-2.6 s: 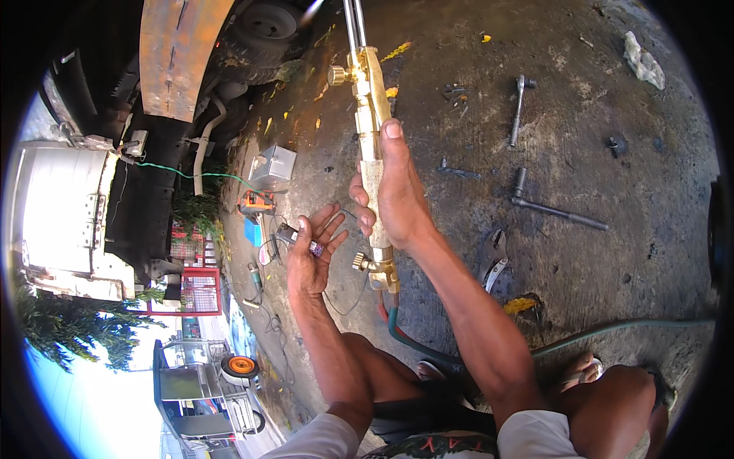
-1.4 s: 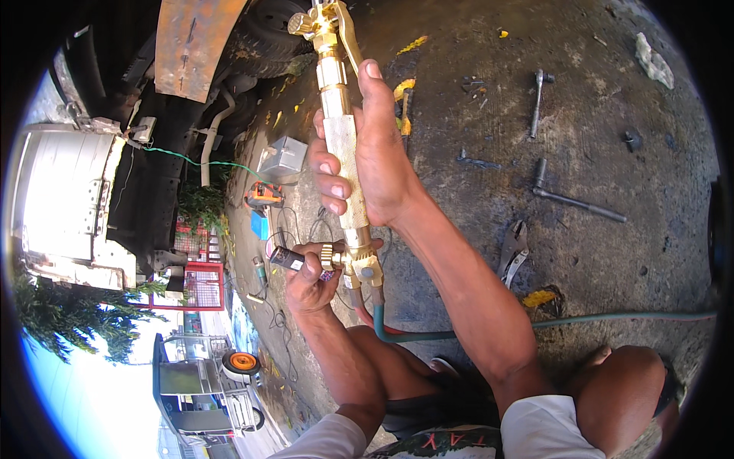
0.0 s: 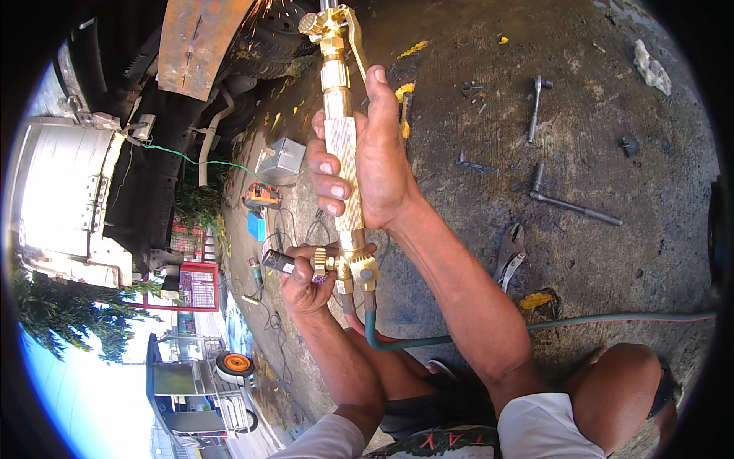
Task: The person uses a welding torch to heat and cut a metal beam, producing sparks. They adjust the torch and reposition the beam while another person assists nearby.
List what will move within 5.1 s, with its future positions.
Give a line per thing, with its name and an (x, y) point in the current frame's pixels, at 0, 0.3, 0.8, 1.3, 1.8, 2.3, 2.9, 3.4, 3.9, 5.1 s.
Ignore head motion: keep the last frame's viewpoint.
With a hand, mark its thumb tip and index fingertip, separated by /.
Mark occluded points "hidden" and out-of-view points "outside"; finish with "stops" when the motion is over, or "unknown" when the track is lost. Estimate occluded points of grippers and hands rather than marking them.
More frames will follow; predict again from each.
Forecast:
left hand: (291, 270)/(307, 253) (292, 267)/(316, 252) (295, 269)/(321, 254) (294, 271)/(321, 252) (292, 270)/(323, 251) (293, 267)/(323, 251) (292, 264)/(324, 249) (291, 270)/(328, 249) (288, 271)/(325, 251) (287, 267)/(322, 250)

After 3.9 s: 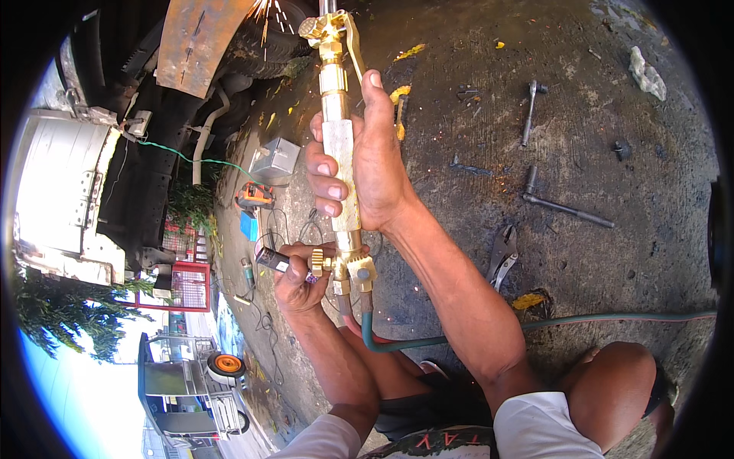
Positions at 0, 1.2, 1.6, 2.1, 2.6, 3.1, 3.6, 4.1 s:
brass cutting torch: (336, 114) (330, 112) (332, 112) (331, 114) (328, 116) (326, 114) (329, 114) (387, 115)
small dark lighter: (281, 263) (279, 261) (279, 261) (279, 262) (278, 261) (276, 262) (278, 260) (327, 219)
left hand: (282, 269)/(319, 249) (281, 265)/(315, 249) (280, 264)/(312, 247) (280, 266)/(315, 250) (279, 267)/(312, 250) (272, 265)/(298, 255) (280, 265)/(311, 248) (347, 208)/(364, 217)

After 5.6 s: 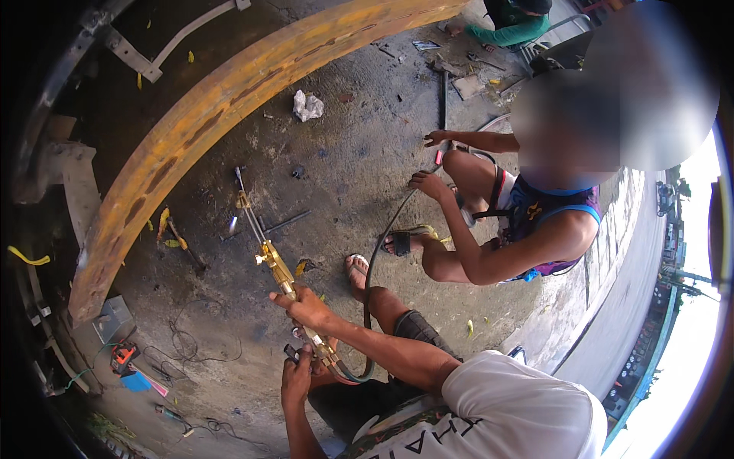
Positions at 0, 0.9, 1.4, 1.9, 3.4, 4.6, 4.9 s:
brass cutting torch: (283, 278) (367, 278) (532, 199) (568, 151) (585, 159) (589, 148) (583, 143)
small dark lighter: (292, 353) (346, 369) (484, 297) (549, 131) (586, 170) hidden hidden
left hand: (304, 344)/(315, 358) (369, 374)/(370, 376) (501, 305)/(487, 278) (570, 141)/(542, 131) (577, 166)/(579, 157) (522, 231)/(517, 242) (539, 234)/(536, 242)
right hand: (270, 295)/(284, 304) (353, 312)/(355, 315) (534, 203)/(515, 212) (563, 181)/(558, 199) (591, 192)/(591, 209) (603, 165)/(599, 158) (594, 158)/(591, 154)

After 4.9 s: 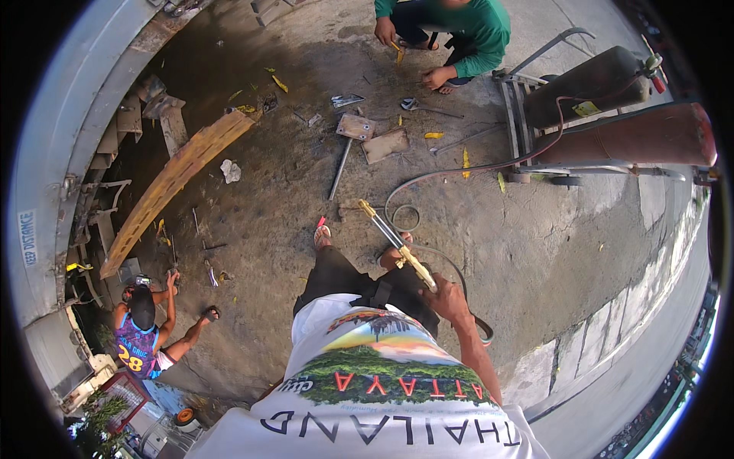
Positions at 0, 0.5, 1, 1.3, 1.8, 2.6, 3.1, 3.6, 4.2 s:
brass cutting torch: (417, 266) (429, 240) (454, 195) (438, 161) (418, 154) (425, 172) (425, 170) (412, 177) (418, 179)
small dark lighter: hidden hidden (324, 258) (402, 217) (391, 186) (400, 192) (396, 199) (388, 207) (388, 208)
left hand: (305, 333)/(308, 336) (312, 328)/(316, 329) (327, 255)/(327, 242) (394, 219)/(401, 207) (383, 188)/(381, 185) (400, 195)/(396, 195) (396, 201)/(396, 199) (392, 208)/(385, 211) (390, 207)/(388, 209)
right hand: (422, 292)/(435, 282) (432, 263)/(443, 259) (444, 211)/(452, 215) (428, 170)/(434, 170) (412, 159)/(408, 164) (442, 173)/(422, 170) (442, 173)/(421, 169) (429, 178)/(409, 179) unknown

